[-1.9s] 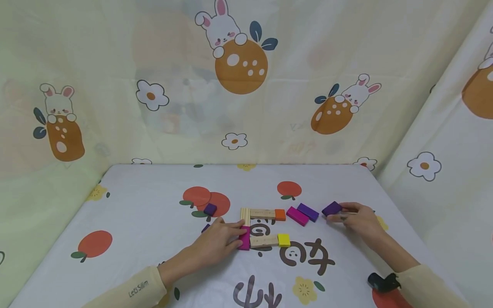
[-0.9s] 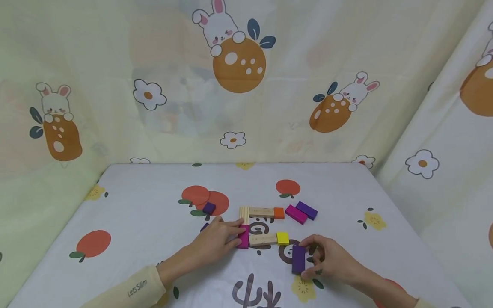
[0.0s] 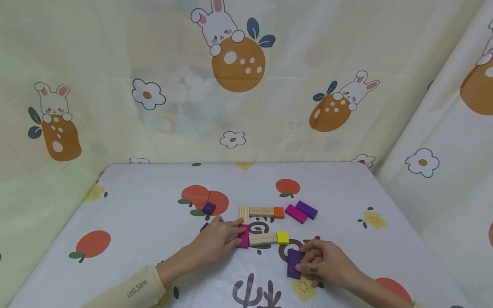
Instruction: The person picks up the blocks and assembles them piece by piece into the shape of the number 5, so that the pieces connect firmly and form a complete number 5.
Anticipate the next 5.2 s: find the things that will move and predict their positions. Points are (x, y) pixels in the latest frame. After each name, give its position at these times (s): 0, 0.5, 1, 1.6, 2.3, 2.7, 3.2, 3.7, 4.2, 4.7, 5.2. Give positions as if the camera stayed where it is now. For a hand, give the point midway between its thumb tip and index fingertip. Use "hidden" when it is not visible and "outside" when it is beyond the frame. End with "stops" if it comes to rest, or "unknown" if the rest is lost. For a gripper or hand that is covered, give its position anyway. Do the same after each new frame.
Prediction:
purple rectangular block: (294, 264) (288, 260) (288, 260) (286, 257) stops
purple rectangular block: (307, 210) (307, 210) (307, 210) (307, 210) (307, 210) (307, 210) (307, 209) (307, 209) (313, 213) (298, 229) (275, 259)
right hand: (303, 258) (298, 256) (296, 261) (296, 258) (303, 240) (320, 217) (320, 212) (318, 212) (323, 216) (309, 232) (286, 260)

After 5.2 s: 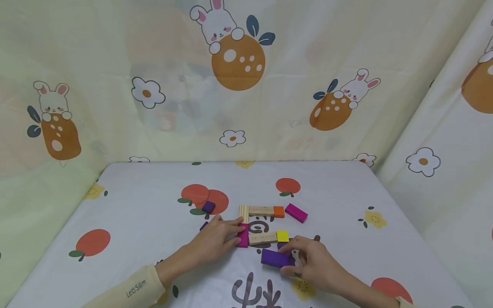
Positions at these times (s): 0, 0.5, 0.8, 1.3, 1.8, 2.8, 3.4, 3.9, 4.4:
purple rectangular block: (275, 258) (264, 278) (264, 286) (264, 286) (264, 286) (264, 286) (267, 287) (275, 289) (280, 287)
left hand: (251, 231) (251, 231) (251, 231) (251, 230) (251, 231) (269, 276) (274, 287) (280, 289) (287, 289)
right hand: (286, 260) (275, 279) (274, 285) (283, 244) (290, 243) stops

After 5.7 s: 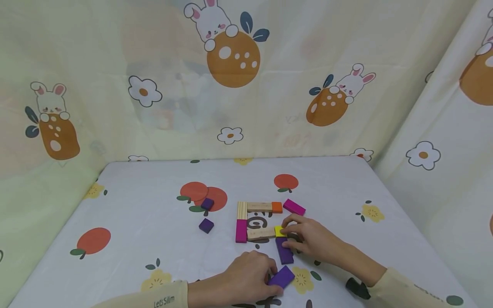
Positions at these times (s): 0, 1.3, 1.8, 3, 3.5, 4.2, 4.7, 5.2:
left hand: (287, 282) (291, 280) (290, 275) (257, 231) stops
right hand: (288, 238) (289, 238) (288, 238) (289, 238) (288, 237) (300, 213) (306, 209) (305, 211)

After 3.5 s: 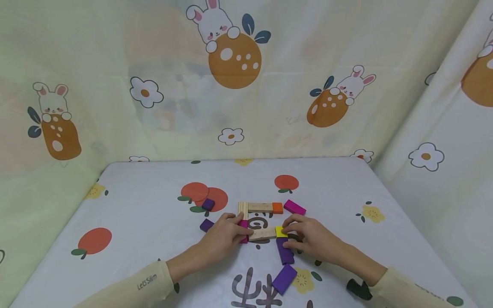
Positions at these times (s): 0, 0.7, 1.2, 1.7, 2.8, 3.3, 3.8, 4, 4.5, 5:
magenta rectangular block: (295, 208) (295, 208) (294, 209) (295, 209) (289, 217) (271, 241) (259, 258) stops
right hand: (289, 238) (301, 214) (307, 210) (305, 212) (301, 221) (284, 243) (273, 259) (271, 262) (281, 239) (290, 237)

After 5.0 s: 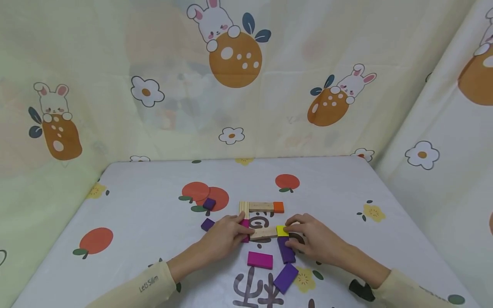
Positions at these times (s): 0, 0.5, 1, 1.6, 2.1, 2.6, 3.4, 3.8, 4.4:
magenta rectangular block: (260, 260) (260, 260) (260, 260) (258, 264) (253, 284) (254, 285) (263, 290) stops
left hand: (258, 230) (258, 222) (266, 256) (262, 259) (259, 276) (258, 276) (265, 284) stops

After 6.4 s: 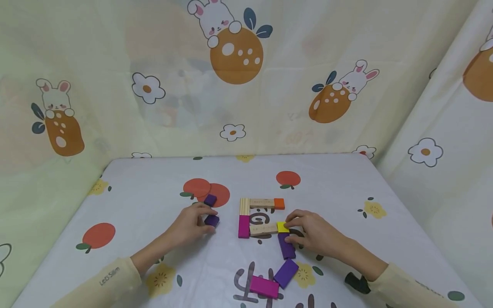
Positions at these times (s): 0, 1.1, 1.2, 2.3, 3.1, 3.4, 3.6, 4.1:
small dark purple square block: (212, 221) (230, 256) (230, 256) (236, 267) (240, 276) (242, 279) stops
left hand: (225, 220) (241, 242) (240, 243) (245, 257) (251, 267) stops

